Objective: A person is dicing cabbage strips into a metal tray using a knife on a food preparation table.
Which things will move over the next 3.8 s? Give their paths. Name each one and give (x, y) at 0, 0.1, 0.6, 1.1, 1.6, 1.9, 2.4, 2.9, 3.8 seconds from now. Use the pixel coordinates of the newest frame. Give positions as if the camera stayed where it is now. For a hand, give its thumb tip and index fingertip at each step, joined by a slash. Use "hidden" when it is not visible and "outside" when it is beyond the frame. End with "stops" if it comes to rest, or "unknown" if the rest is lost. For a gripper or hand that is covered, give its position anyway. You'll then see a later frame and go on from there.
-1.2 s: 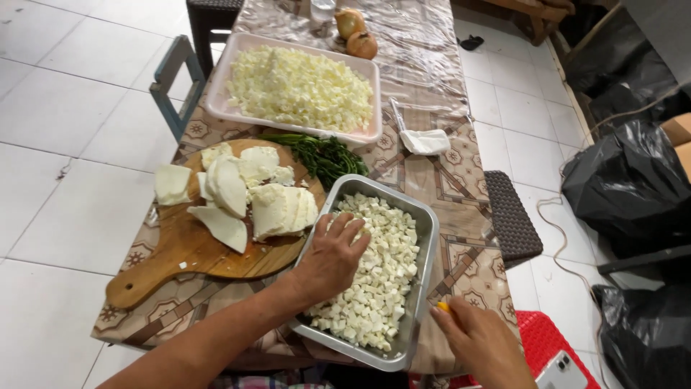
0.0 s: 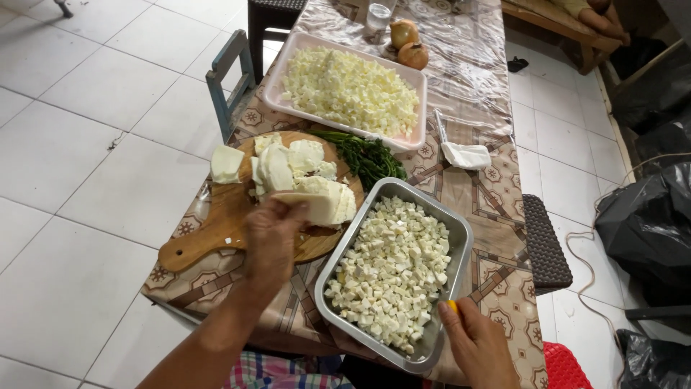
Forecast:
pale crescent-shaped vegetable slice: (301, 204) (340, 215) (384, 246) (388, 246) (393, 250) (397, 252) (396, 251) (397, 251) (405, 254)
yellow-handled knife: (450, 300) (445, 281) (434, 278) (404, 293) (406, 286) (405, 285) (409, 277) (406, 285) (406, 274)
left hand: (309, 206)/(309, 202) (328, 217)/(330, 195) (358, 201)/(412, 212) (368, 199)/(424, 202) (383, 204)/(437, 207) (391, 205)/(443, 211) (388, 205)/(428, 202) (384, 202)/(434, 207) (393, 209)/(428, 207)
right hand: (441, 305)/(451, 333) (440, 303)/(441, 327) (414, 303)/(413, 309) (401, 327)/(409, 340) (400, 317)/(405, 330) (397, 315)/(406, 327) (399, 304)/(404, 322) (402, 311)/(404, 331) (405, 302)/(414, 315)

